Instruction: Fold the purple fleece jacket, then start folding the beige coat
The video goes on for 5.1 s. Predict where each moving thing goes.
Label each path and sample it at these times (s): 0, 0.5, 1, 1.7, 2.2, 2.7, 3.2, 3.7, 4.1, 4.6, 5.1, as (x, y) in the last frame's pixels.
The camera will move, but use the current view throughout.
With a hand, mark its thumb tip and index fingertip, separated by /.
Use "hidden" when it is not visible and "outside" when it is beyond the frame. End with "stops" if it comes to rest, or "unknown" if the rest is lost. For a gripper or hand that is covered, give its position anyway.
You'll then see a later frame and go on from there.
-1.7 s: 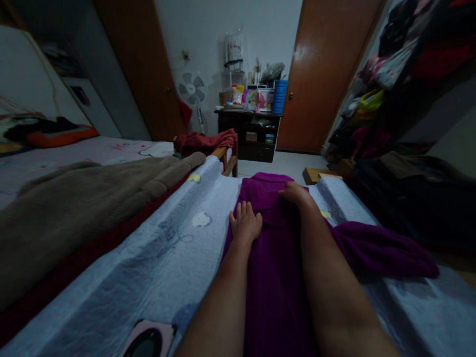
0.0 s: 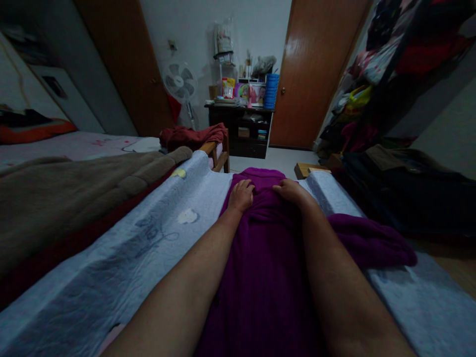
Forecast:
purple fleece jacket: (266, 248) (270, 256) (273, 257) (275, 263) (276, 267) (275, 265) (275, 269) (280, 280) (281, 276) (278, 266) (279, 264)
left hand: (251, 193)/(255, 188) (260, 196)/(256, 190) (258, 193)/(258, 188) (263, 194)/(259, 189) (264, 196)/(257, 188) (261, 195)/(258, 190) (265, 197)/(261, 196) (274, 228)/(276, 217) (270, 223)/(277, 217) (266, 219)/(274, 219) (284, 226)/(292, 227)
right hand: (274, 187)/(277, 192) (310, 230)/(309, 224) (366, 222)/(368, 229) (431, 252)/(414, 259) (415, 313)/(411, 298) (470, 258)/(461, 266) (440, 311)/(438, 280) (467, 311)/(439, 279) (326, 254)/(321, 245) (329, 224)/(322, 227) (318, 208)/(317, 214)

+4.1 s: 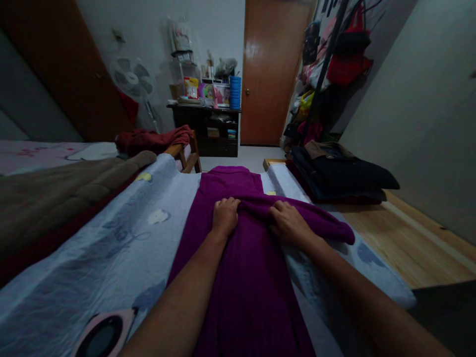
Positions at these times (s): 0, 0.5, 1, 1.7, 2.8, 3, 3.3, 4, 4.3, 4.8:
purple fleece jacket: (244, 246) (242, 241) (244, 239) (244, 242) (244, 251) (238, 239) (240, 238) (244, 248) (238, 248) (230, 237)
left hand: (235, 209)/(241, 204) (231, 207)/(237, 206) (245, 209)/(251, 209) (248, 215)/(255, 211) (279, 229)/(281, 227) (292, 232)/(291, 231) (295, 231)/(295, 229) (284, 217)/(291, 211) (217, 199)/(219, 195) (223, 211)/(225, 204)
right hand: (273, 222)/(270, 217) (277, 202)/(274, 206) (272, 192)/(272, 197) (266, 191)/(269, 192) (311, 209)/(313, 211) (312, 209)/(314, 212) (318, 207)/(320, 214) (306, 202)/(308, 196) (236, 199)/(233, 196) (226, 195)/(228, 191)

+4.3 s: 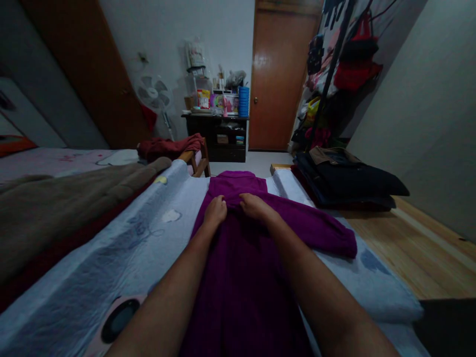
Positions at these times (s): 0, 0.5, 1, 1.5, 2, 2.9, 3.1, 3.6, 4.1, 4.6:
purple fleece jacket: (242, 248) (235, 238) (230, 236) (232, 234) stops
left hand: (223, 201)/(226, 198) (228, 213)/(231, 207) (221, 194)/(218, 187) (225, 188)/(223, 184) (210, 183)/(208, 179) (216, 187)/(221, 179) (216, 186)/(219, 176) (219, 181)/(221, 177) (233, 189)/(227, 181) (232, 189)/(225, 178)
right hand: (241, 202)/(238, 199) (232, 198)/(234, 194) stops

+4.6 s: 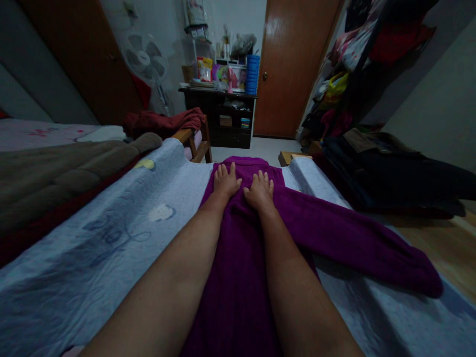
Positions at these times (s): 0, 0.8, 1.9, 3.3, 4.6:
left hand: (240, 179)/(232, 165) (245, 182)/(240, 173) (248, 185)/(249, 178) (242, 179)/(239, 172) (232, 193)/(234, 185)
right hand: (245, 190)/(254, 176) (248, 192)/(260, 183) (249, 188)/(260, 182) (248, 185)/(248, 177) (246, 192)/(249, 185)

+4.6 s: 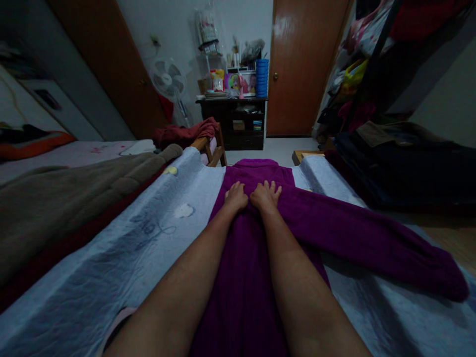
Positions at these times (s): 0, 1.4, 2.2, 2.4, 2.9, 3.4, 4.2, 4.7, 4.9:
purple fleece jacket: (248, 240) (253, 237) (262, 239) (265, 240) (273, 243) (269, 244) (255, 255) (249, 272) (248, 276)
left hand: (243, 193)/(245, 186) (247, 195)/(247, 186) (248, 195)/(247, 186) (248, 194)/(248, 186) (248, 195)/(246, 186) (248, 195)/(246, 185) (252, 207)/(257, 201) (239, 234)/(247, 235) (237, 261)/(238, 245)
right hand: (255, 192)/(259, 186) (261, 192)/(265, 184) (267, 190)/(278, 183) (279, 196)/(291, 188) (311, 205)/(314, 195) (358, 221)/(361, 220) (304, 241)/(303, 243) (231, 320)/(230, 307) outside/(215, 338)

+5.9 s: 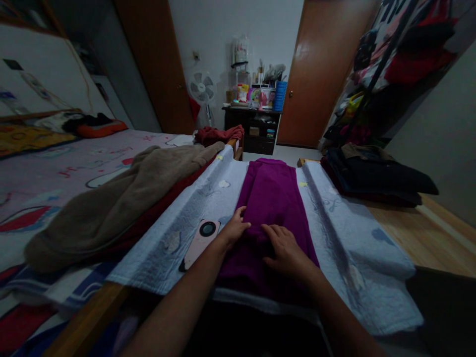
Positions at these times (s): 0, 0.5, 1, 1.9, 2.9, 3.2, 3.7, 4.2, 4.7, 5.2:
purple fleece jacket: (271, 212) (272, 215) (273, 215) (277, 213) (269, 203) (273, 202) (274, 202) (276, 204) (278, 205) (280, 206)
left hand: (252, 226)/(249, 207) (254, 230)/(252, 214) (254, 232)/(253, 219) (266, 210)/(266, 200) (258, 188)/(264, 189) (261, 189)/(266, 186) (268, 191)/(272, 189) (272, 193)/(275, 189) (275, 192)/(277, 193) (281, 191)/(284, 192)
right hand: (267, 257)/(262, 227) (273, 249)/(261, 235) (273, 252)/(261, 241) (359, 206)/(369, 202) (276, 191)/(272, 192) (276, 172)/(274, 173) (271, 170)/(274, 170) (274, 171)/(280, 171) (279, 173)/(283, 175) (285, 175)/(288, 176)

